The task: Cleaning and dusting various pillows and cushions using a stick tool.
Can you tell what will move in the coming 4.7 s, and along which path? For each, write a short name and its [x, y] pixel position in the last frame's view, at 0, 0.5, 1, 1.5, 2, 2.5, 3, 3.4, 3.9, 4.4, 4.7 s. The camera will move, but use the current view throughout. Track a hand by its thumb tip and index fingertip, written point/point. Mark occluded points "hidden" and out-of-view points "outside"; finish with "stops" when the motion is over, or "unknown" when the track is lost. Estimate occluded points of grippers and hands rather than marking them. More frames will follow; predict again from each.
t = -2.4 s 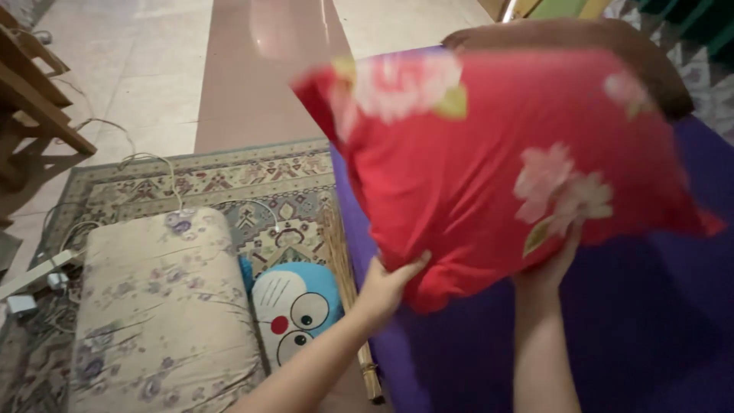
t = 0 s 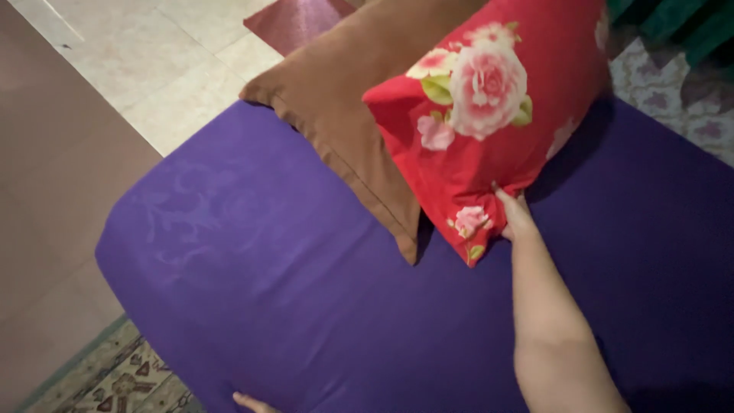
red floral pillow: [495, 115] [490, 121] outside stops
right hand: [493, 191]/[501, 178] [483, 221]/[474, 212] [449, 265]/[471, 255] [275, 402]/[266, 359] outside outside outside outside outside outside outside

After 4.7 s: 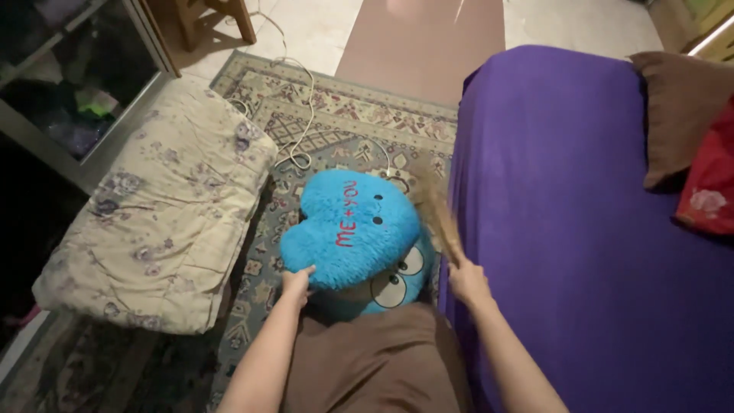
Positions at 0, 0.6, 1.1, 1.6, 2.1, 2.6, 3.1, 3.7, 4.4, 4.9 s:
blue heart-shaped plush pillow: [350, 227] [346, 239] [345, 242] [348, 241] [343, 243] [346, 243] [343, 228] [329, 235] [309, 253] [315, 260]
stick broom: [439, 218] [429, 218] [440, 232] [438, 232] [417, 228] [434, 249] [402, 246] [450, 171] [363, 232] [322, 284]
left hand: [315, 265]/[308, 261] [314, 284]/[306, 278] [312, 292]/[306, 287] [317, 293]/[308, 288] [315, 296]/[304, 291] [317, 294]/[308, 288] [310, 250]/[300, 245] [340, 282]/[347, 276] [311, 310]/[314, 306] [352, 328]/[352, 328]
right hand: [445, 267]/[446, 245] [435, 269]/[440, 244] [441, 291]/[453, 266] [446, 277]/[451, 257] [430, 274]/[436, 257] [437, 300]/[446, 302] [425, 301]/[432, 302] [453, 263]/[453, 263] [417, 277]/[423, 275] [412, 307]/[410, 304]

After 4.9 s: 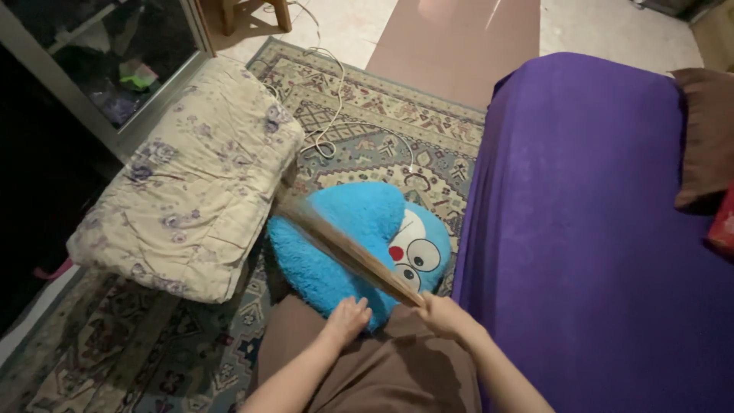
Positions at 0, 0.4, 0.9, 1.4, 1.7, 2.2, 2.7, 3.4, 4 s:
blue heart-shaped plush pillow: [335, 243] [349, 219] [375, 229] [376, 239] [370, 221] [333, 227] [319, 156] [574, 184] [674, 139]
stick broom: [350, 255] [463, 196] [369, 182] [468, 210] [381, 219] [371, 230] [388, 268] hidden hidden
left hand: [362, 314]/[363, 314] [348, 245]/[360, 227] [305, 222]/[301, 217] [331, 248]/[341, 258] [336, 228]/[340, 225] [301, 243]/[305, 236] [328, 183]/[319, 162] [451, 210]/[449, 184] [578, 163]/[566, 163]
right hand: [426, 299]/[424, 297] [466, 261]/[474, 266] [404, 277]/[407, 271] [445, 268]/[452, 276] [423, 298]/[432, 294] [410, 305]/[419, 299] [392, 293]/[398, 293] [575, 273]/[565, 261] [622, 209]/[629, 213]

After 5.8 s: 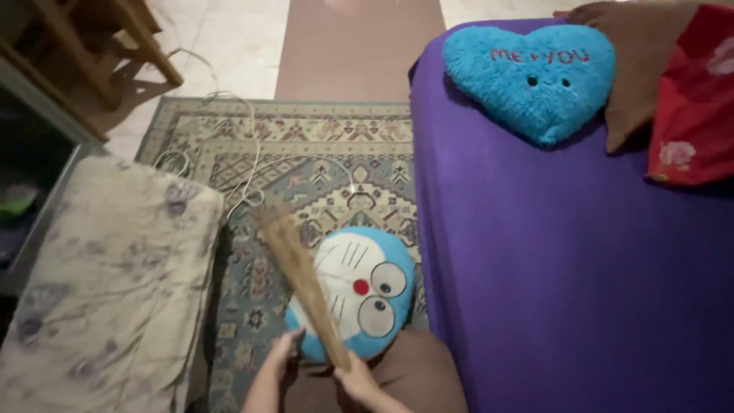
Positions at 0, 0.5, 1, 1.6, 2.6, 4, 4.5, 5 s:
Doraemon face cushion: [353, 293] [334, 294] [181, 286] [60, 359] [39, 370] outside outside [50, 327]
stick broom: [300, 281] [341, 222] [308, 254] outside outside [203, 230] [42, 267] [94, 356]
left hand: [301, 329]/[304, 340] [324, 276]/[314, 275] [200, 292]/[209, 271] [103, 394]/[125, 377] outside/[119, 397] outside outside/[3, 388] [58, 399]/outside
right hand: [335, 369]/[338, 352] [380, 309]/[394, 279] [359, 339]/[356, 298] outside outside [271, 353]/[272, 288] [176, 382]/[157, 323] [218, 409]/[193, 376]

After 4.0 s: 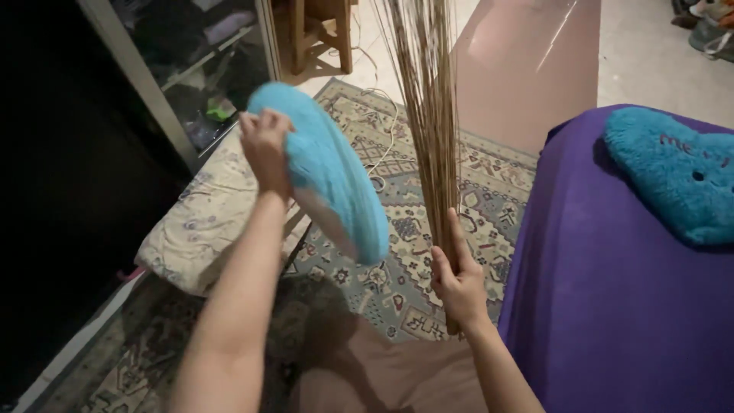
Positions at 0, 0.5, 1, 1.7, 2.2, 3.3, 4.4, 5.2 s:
Doraemon face cushion: [321, 172] [241, 154] [240, 185] [250, 189] [248, 177] [382, 180] [348, 230] [441, 230]
stick broom: [436, 155] [340, 143] [291, 220] [371, 231] [354, 227] [476, 235] [406, 261] [411, 237]
left hand: [283, 126]/[288, 129] [219, 224]/[226, 208] [226, 239]/[183, 256] [238, 245]/[221, 253] [247, 210]/[240, 207] [347, 214]/[355, 207] [322, 258]/[314, 253] [374, 241]/[388, 206]
right hand: [434, 250]/[456, 209] [361, 242]/[370, 201] [337, 292]/[335, 260] [372, 276]/[376, 247] [365, 282]/[369, 252] [461, 284]/[477, 261] [422, 314]/[428, 290] [416, 315]/[467, 285]

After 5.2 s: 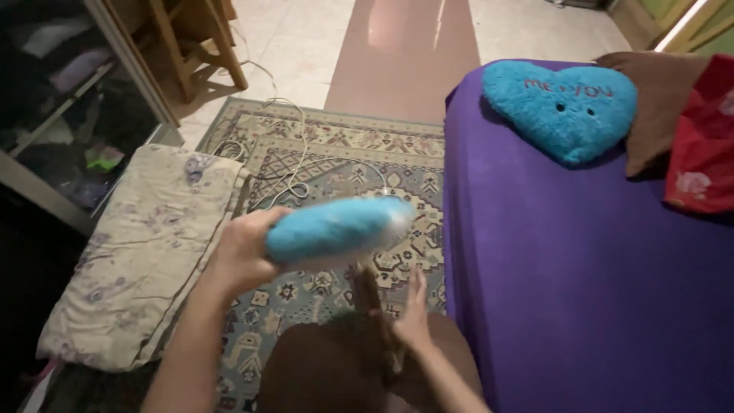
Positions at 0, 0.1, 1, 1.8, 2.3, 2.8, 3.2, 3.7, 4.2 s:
Doraemon face cushion: [341, 232] [387, 251] [651, 61] [601, 96] [601, 105] [587, 77] [587, 77] [587, 77] hidden
folded cream floral blanket: [147, 255] [147, 255] [147, 255] [147, 255] [147, 255] [147, 255] [147, 255] [147, 255] [167, 199]
left hand: [297, 258]/[299, 218] [338, 264]/[347, 220] [477, 194]/[489, 177] [457, 221]/[467, 211] [461, 223]/[468, 214] [410, 262]/[402, 254] [320, 290]/[307, 277] [140, 308]/[161, 319] [207, 285]/[218, 281]
right hand: [374, 311]/[413, 266] [388, 305]/[431, 254] [626, 154]/[606, 150] [576, 166]/[568, 163] [578, 188]/[570, 193] [528, 201]/[536, 205] [369, 295]/[382, 280] [314, 276]/[318, 260] [267, 260]/[270, 265]

